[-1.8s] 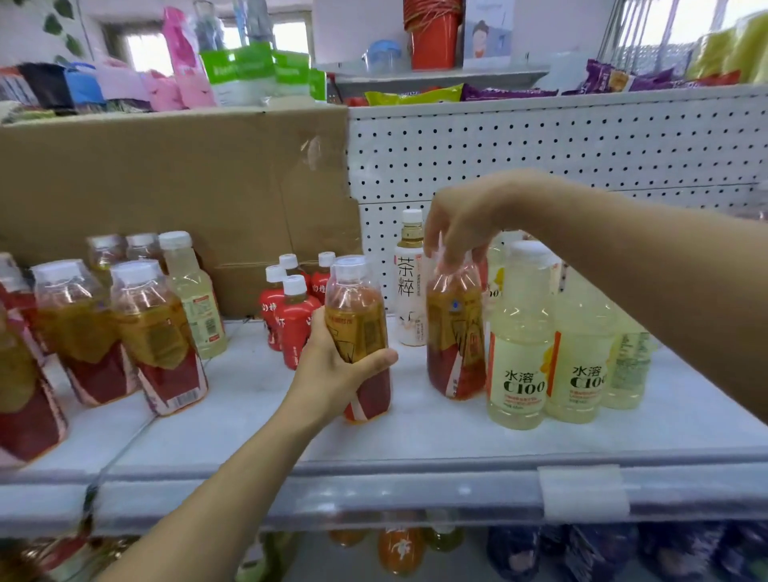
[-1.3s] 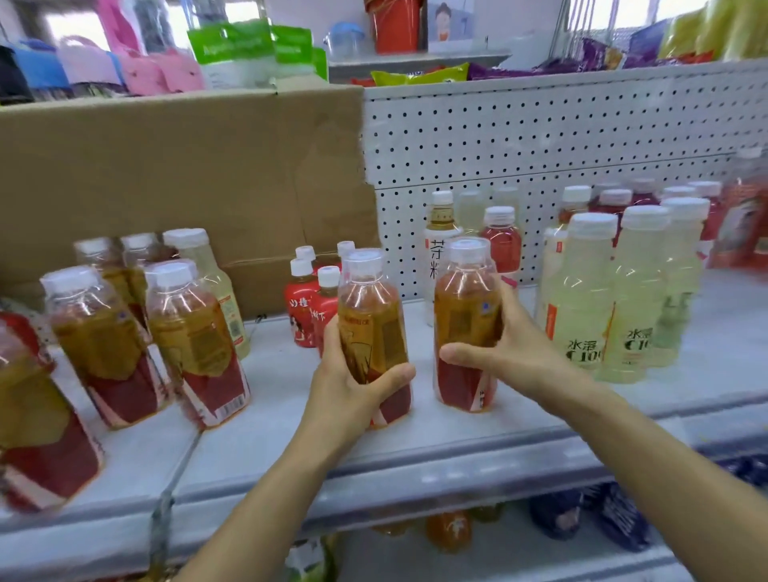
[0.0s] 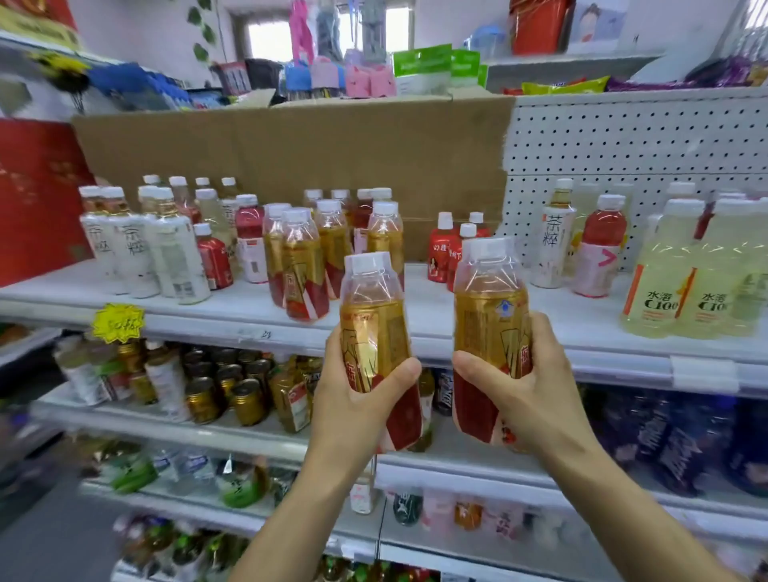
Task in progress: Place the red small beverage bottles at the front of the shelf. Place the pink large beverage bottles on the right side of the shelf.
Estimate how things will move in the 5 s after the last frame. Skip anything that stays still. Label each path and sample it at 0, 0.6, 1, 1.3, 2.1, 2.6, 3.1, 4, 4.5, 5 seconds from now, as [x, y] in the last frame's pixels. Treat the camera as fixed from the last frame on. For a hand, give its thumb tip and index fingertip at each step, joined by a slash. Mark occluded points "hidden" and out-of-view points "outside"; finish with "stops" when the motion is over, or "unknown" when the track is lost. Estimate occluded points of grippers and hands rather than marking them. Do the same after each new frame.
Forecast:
gold and red energy drink bottle: [379, 354] [183, 285] [211, 246] [231, 248] [220, 239] [220, 239] [218, 243] [264, 239] [274, 234] [274, 230]
gold and red energy drink bottle: [492, 343] [295, 295] [306, 257] [330, 256] [304, 251] [304, 251] [304, 251] [304, 251] [316, 253] [298, 251]
gold and red energy drink bottle: [277, 254] [277, 254] [277, 254] [277, 254] [277, 255] [298, 237] [302, 200] stops
gold and red energy drink bottle: [304, 266] [304, 266] [304, 266] [304, 266] [275, 251] [280, 256] [289, 248] [322, 204] stops
gold and red energy drink bottle: [334, 246] [334, 246] [334, 246] [334, 246] [334, 246] [334, 246] [334, 246] [338, 204] stops
left hand: [418, 364]/[375, 321] [220, 296]/[200, 267] [247, 260]/[216, 230] [261, 259]/[233, 235] [282, 224]/[299, 206] [301, 214]/[313, 194] [256, 200]/[273, 196] [298, 220]/[287, 186] [306, 273]/[273, 221] [303, 283]/[270, 219]
right hand: [457, 357]/[490, 321] [281, 303]/[311, 283] [294, 267]/[332, 242] [314, 268]/[351, 242] [263, 228]/[264, 207] [279, 243]/[273, 217] [282, 229]/[287, 202] [332, 206]/[329, 181] [302, 251]/[322, 210] [270, 231]/[304, 203]

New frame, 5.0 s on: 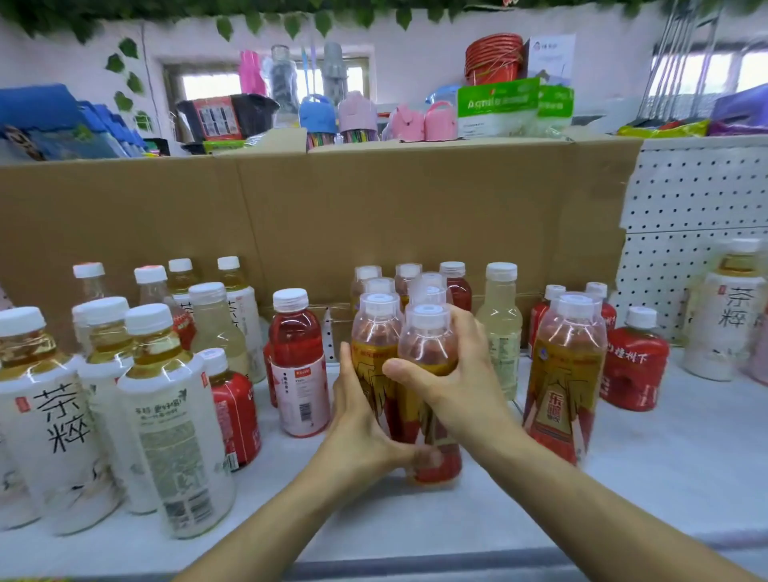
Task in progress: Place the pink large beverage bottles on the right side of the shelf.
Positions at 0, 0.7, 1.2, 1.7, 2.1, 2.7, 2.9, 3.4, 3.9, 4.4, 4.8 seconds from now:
gold and red energy drink bottle: [377, 360] [373, 368] [374, 365] [374, 363] [372, 365] [372, 375] stops
gold and red energy drink bottle: [566, 378] [565, 381] [497, 395] [497, 402] stops
pale yellow C100 bottle: [499, 330] [499, 330] [499, 330] [502, 287] [527, 346] [719, 407] outside outside outside outside outside
white-label tea bottle: [725, 312] [725, 312] [725, 312] [725, 312] [725, 312] [725, 312] [725, 312] [725, 312] [725, 312] outside outside
large pink drink bottle: [760, 348] [760, 348] [760, 348] [760, 348] [760, 348] [760, 348] [760, 348] [760, 348] [760, 348] outside outside
left hand: [449, 458]/[344, 331] [450, 446]/[344, 345] [468, 438]/[345, 344] [466, 433]/[342, 349] [462, 428]/[346, 352] outside outside outside outside outside/[755, 253] outside/[767, 270]
right hand: [383, 369]/[426, 305] [532, 375]/[573, 322] [474, 398]/[498, 351] [484, 331]/[515, 301] [500, 362]/[512, 328] [700, 436]/[711, 383] outside outside outside outside/[766, 260] outside

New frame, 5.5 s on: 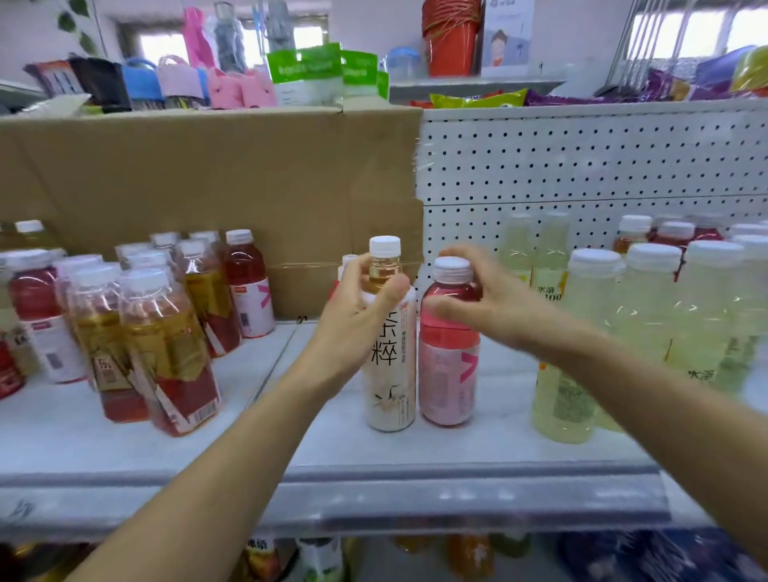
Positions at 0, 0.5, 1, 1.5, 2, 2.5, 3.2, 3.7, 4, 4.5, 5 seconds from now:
white-label tea bottle: [388, 336] [385, 338] [252, 372] [24, 422] outside outside outside outside outside outside outside
large pink drink bottle: [449, 343] [445, 347] [342, 370] [244, 362] [262, 346] stops
left hand: [408, 272]/[398, 261] [418, 349]/[388, 315] [285, 370]/[252, 341] [10, 422]/[27, 381] outside outside outside outside outside outside outside
right hand: [423, 304]/[431, 270] [414, 348]/[432, 310] [304, 378]/[326, 331] [189, 364]/[239, 326] outside/[14, 298] outside outside outside outside outside outside

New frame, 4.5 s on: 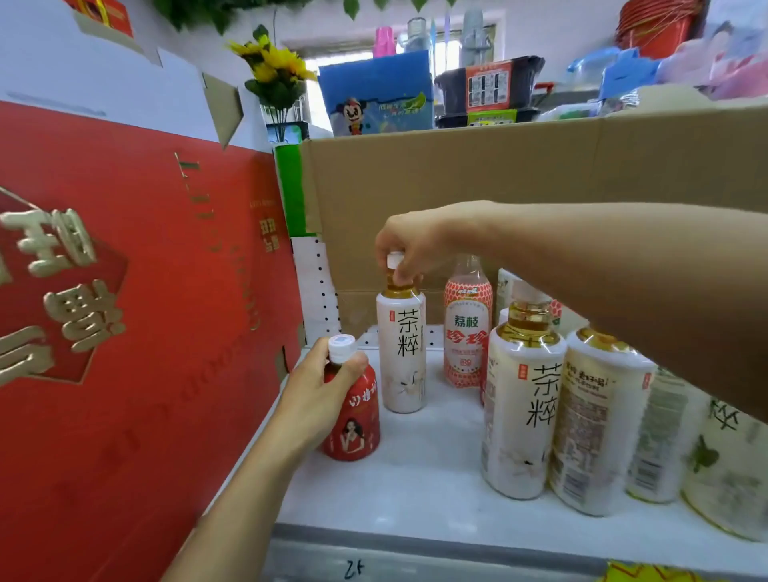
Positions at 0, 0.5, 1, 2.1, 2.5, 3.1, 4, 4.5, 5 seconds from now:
white-label tea bottle: [402, 336] [412, 320] [412, 320] [412, 320] [412, 320] [412, 320] [412, 320] hidden hidden
white-label tea bottle: [522, 396] [522, 396] [522, 396] [393, 354] [388, 345] [388, 345] [388, 345] hidden hidden
small red drink bottle: [349, 401] [348, 389] [513, 380] [749, 412] outside outside hidden hidden hidden
small red drink bottle: hidden hidden hidden [534, 386] [531, 372] [540, 437] outside hidden hidden
left hand: [362, 350]/[358, 342] [346, 316]/[353, 319] [461, 260]/[471, 265] [411, 288]/[398, 249] [533, 328]/[523, 305] [548, 430]/[487, 364] outside unknown
right hand: [398, 278]/[388, 274] [341, 356]/[344, 270] [447, 422]/[488, 331] [674, 449]/[683, 342] [719, 552]/[738, 394] outside/[759, 454] outside unknown

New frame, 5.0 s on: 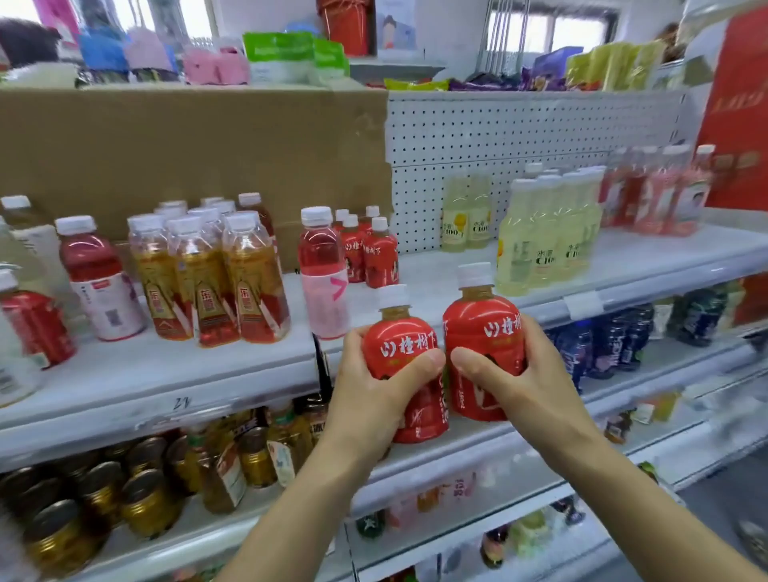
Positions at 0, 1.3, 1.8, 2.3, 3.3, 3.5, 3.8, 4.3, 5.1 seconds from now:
pale yellow C100 bottle: [517, 240] [517, 240] [510, 243] [466, 219] [466, 208] stops
pale yellow C100 bottle: [542, 234] [542, 234] [545, 235] [545, 231] [503, 223] [502, 218] [501, 188] stops
white-label tea bottle with green leaf print: hidden [541, 168] hidden hidden [537, 209] [540, 206] [543, 204] [508, 215] [505, 208]
small red drink bottle: [484, 344] [387, 249] stops
small red drink bottle: [404, 365] [362, 266] stops
left hand: [448, 361]/[401, 324] [435, 224]/[409, 194] [531, 202]/[522, 172] [480, 192]/[470, 169] [521, 210]/[502, 190] [518, 205]/[502, 189] [514, 193]/[494, 173] [506, 201]/[489, 190] [574, 193]/[533, 169]
right hand: [451, 354]/[476, 321] [449, 237]/[437, 212] [550, 187]/[529, 180] [547, 196]/[528, 185] [530, 187]/[527, 182] [533, 184]/[530, 182] [533, 181]/[528, 180] [509, 183]/[491, 174] [561, 132]/[541, 125]

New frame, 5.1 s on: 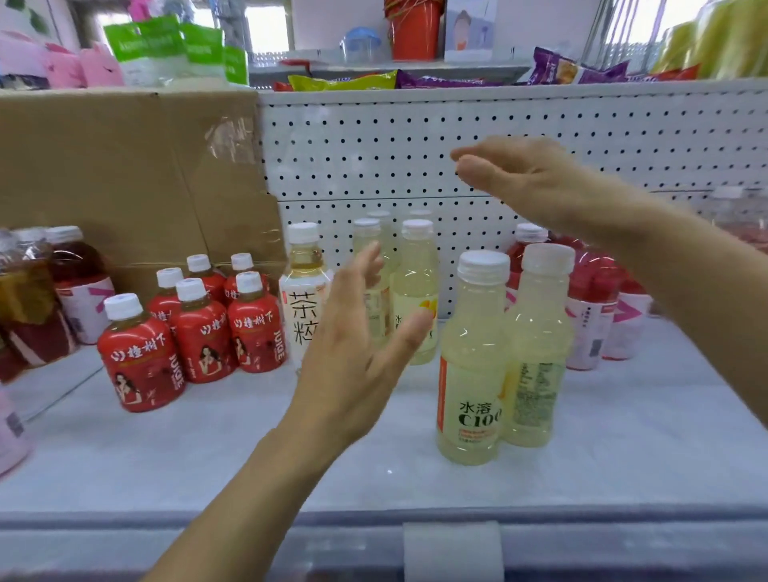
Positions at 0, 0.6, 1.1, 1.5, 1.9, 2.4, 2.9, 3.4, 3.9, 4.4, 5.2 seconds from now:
pale yellow C100 bottle: [474, 360] [405, 318] [379, 309] [379, 309] [379, 309] [379, 309] [379, 309] hidden hidden hidden hidden
pale yellow C100 bottle: [536, 348] [464, 326] [432, 311] [431, 311] [431, 311] [431, 311] hidden hidden hidden hidden hidden
white-label tea bottle with green leaf print: [306, 300] [306, 300] [306, 300] [306, 315] [235, 348] [116, 374] [12, 390] outside outside outside outside
large pink drink bottle: [10, 426] [10, 426] [10, 426] [10, 426] [10, 426] outside outside outside hidden hidden hidden
left hand: [433, 310]/[379, 238] [426, 361]/[370, 286] [379, 379]/[343, 315] [340, 387]/[306, 317] [113, 448]/[102, 387] outside outside outside outside outside outside
right hand: [459, 162]/[448, 146] [442, 364]/[454, 316] [412, 344]/[441, 291] [305, 372]/[334, 295] [204, 401]/[258, 345] [112, 426]/[167, 368] [16, 446]/[72, 372] outside outside outside outside

